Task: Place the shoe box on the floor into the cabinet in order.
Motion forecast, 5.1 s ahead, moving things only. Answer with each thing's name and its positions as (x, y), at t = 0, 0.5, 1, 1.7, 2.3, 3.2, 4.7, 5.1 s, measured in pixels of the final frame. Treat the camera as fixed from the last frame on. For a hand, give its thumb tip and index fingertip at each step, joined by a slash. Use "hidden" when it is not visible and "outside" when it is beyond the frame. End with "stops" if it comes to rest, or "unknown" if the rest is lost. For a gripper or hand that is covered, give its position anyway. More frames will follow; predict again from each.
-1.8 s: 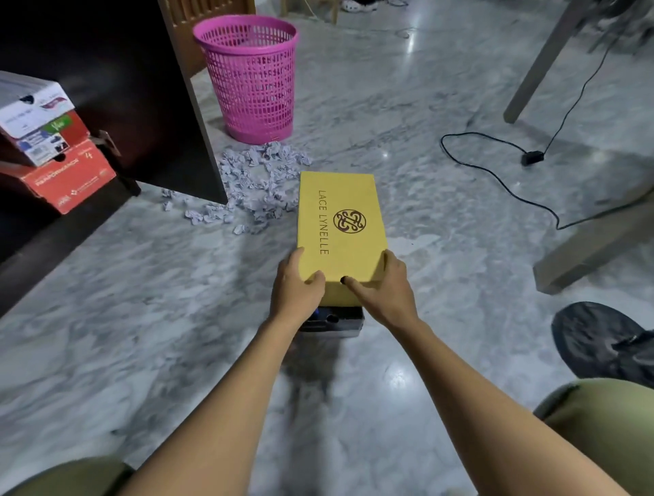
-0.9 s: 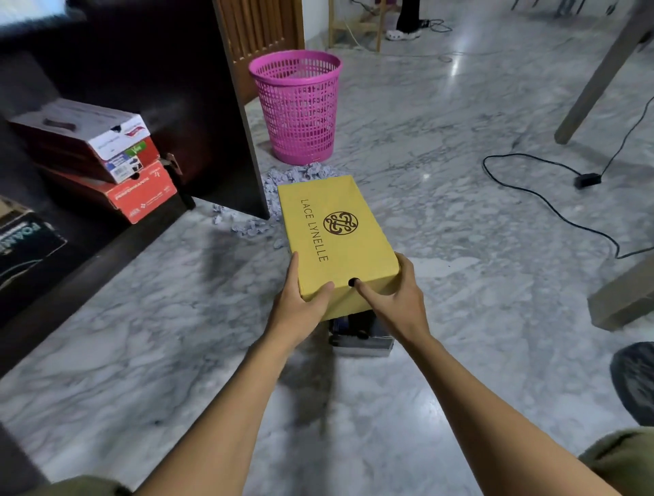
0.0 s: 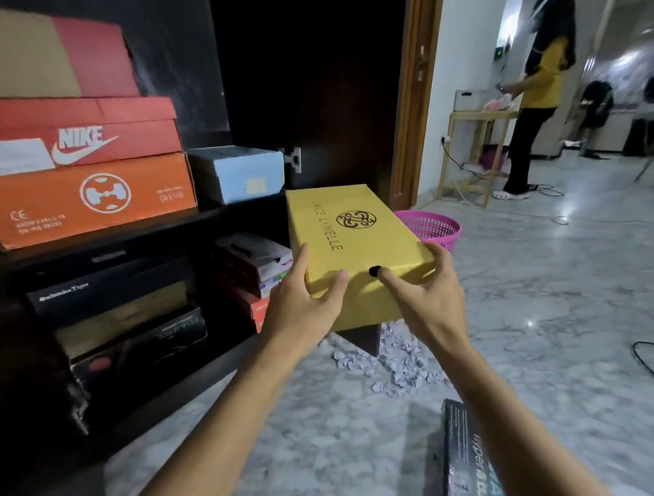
yellow shoe box: (356, 251) (275, 89) (252, 121) (235, 124) (228, 107) hidden hidden hidden
black Skechers shoe box: (465, 455) (465, 455) (465, 455) (465, 455) (465, 455) (465, 455) outside (424, 473)
left hand: (346, 268)/(306, 235) (259, 76)/(218, 52) (236, 99)/(211, 91) (230, 115)/(223, 108) (247, 110)/(241, 108) (420, 363)/(414, 352) outside/(416, 493) outside/(374, 449)
right hand: (382, 271)/(418, 236) (302, 78)/(347, 62) (274, 95)/(304, 87) (255, 130)/(264, 121) (267, 127)/(276, 120) (445, 382)/(453, 365) outside outside/(452, 475)

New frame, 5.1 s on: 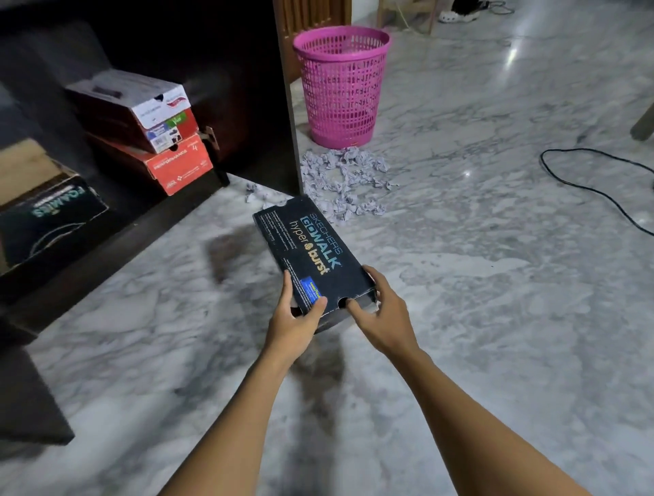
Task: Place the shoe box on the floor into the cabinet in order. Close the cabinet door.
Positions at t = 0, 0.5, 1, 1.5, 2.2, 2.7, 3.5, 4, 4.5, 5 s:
black Skechers shoe box: (313, 258) (192, 60) hidden hidden outside outside outside hidden hidden hidden
dark wooden cabinet door: (240, 87) (240, 87) (240, 87) (240, 87) (240, 87) (240, 87) outside hidden outside outside
left hand: (327, 297)/(286, 265) (225, 116)/(168, 76) outside unknown
right hand: (344, 300)/(359, 268) (257, 129)/(277, 90) outside outside outside outside outside outside outside outside

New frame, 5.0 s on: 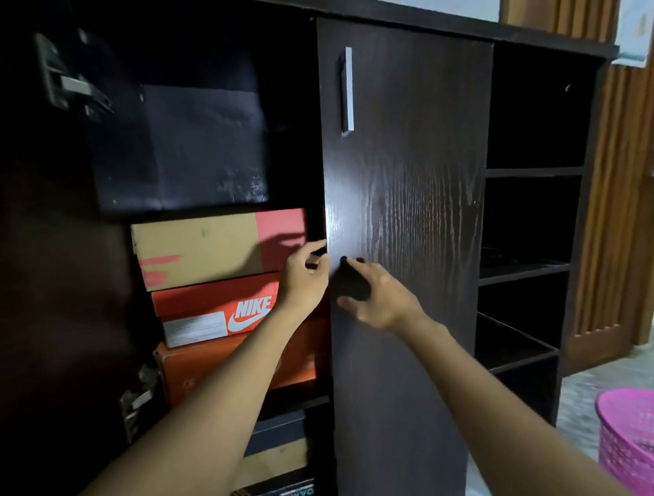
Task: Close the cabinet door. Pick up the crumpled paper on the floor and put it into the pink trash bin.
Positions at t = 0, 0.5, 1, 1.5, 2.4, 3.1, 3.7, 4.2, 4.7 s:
dark wooden cabinet door: (404, 256) outside stops
dark wooden cabinet door: (56, 276) (56, 276) outside (193, 340) (205, 292) (205, 292) (205, 292) (205, 292) hidden
left hand: (325, 255)/(326, 240) (151, 283)/(152, 266) unknown
right hand: (339, 299)/(348, 256) (238, 305)/(227, 305) outside (269, 391)/(275, 295) (312, 279)/(320, 236) (419, 382)/(422, 357) outside outside outside

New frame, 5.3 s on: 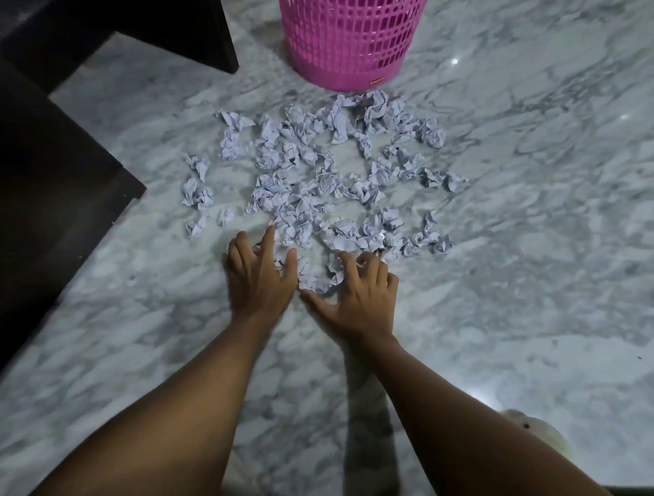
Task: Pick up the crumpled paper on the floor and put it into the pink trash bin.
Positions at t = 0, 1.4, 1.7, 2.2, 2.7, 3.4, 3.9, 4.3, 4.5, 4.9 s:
bunch of crumpled paper: (317, 264) (313, 230) (312, 229) (334, 231) (420, 231) (339, 236) (333, 235) (336, 227) (337, 221) (346, 146)
left hand: (289, 252)/(269, 229) (295, 222)/(295, 211) (291, 225)/(292, 208) (289, 221)/(283, 216) (297, 225)/(289, 218) (327, 253)/(318, 229) (321, 239)/(325, 213) (323, 226)/(319, 220) (328, 228)/(321, 219) (345, 155)/(329, 161)
right hand: (306, 287)/(344, 255) (308, 244)/(315, 220) (310, 238)/(308, 218) (332, 228)/(336, 213) (415, 232)/(417, 218) (351, 247)/(359, 216) (338, 236)/(342, 221) (339, 225)/(347, 222) (343, 220)/(346, 217) (357, 149)/(361, 155)

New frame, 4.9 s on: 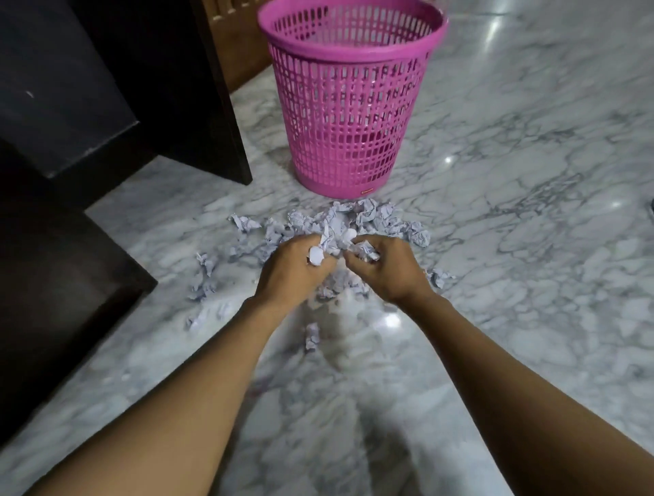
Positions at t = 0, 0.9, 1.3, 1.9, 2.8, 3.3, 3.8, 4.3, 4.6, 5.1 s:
bunch of crumpled paper: (339, 243) (377, 15) (380, 10) (340, 162) stops
left hand: (333, 258)/(319, 263) outside (364, 42)/(347, 53) (351, 45)/(339, 52) (371, 324)/(329, 294) (355, 336)/(347, 329) (348, 290)/(335, 285) (376, 290)/(352, 270) (375, 288)/(364, 256) (363, 286)/(362, 263)
right hand: (344, 252)/(348, 257) outside outside (380, 40)/(388, 26) (444, 347)/(473, 334) (464, 324)/(463, 316) (416, 301)/(416, 301) (441, 246)/(436, 249) (395, 267)/(408, 238) (375, 276)/(380, 246)

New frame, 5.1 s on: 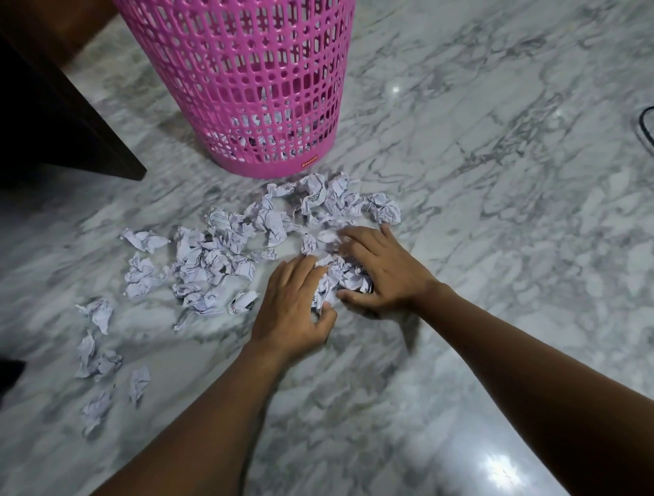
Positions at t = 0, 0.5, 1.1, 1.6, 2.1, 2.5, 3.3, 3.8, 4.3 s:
bunch of crumpled paper: (337, 274) (326, 278) (321, 280) (350, 270) (356, 270) (378, 236) (342, 207) (331, 217) (330, 212)
left hand: (326, 303)/(320, 268) (317, 301)/(310, 279) (302, 284)/(301, 273) (313, 268)/(300, 274) (305, 269)/(291, 254) (304, 272)/(295, 261) (323, 210)/(324, 181) (319, 215)/(326, 184) (315, 205)/(321, 188)
right hand: (339, 286)/(338, 242) (325, 283)/(324, 254) (325, 277)/(323, 269) (346, 267)/(343, 261) (351, 269)/(349, 265) (369, 239)/(369, 240) (360, 192)/(357, 183) (325, 222)/(324, 193) (328, 226)/(323, 202)

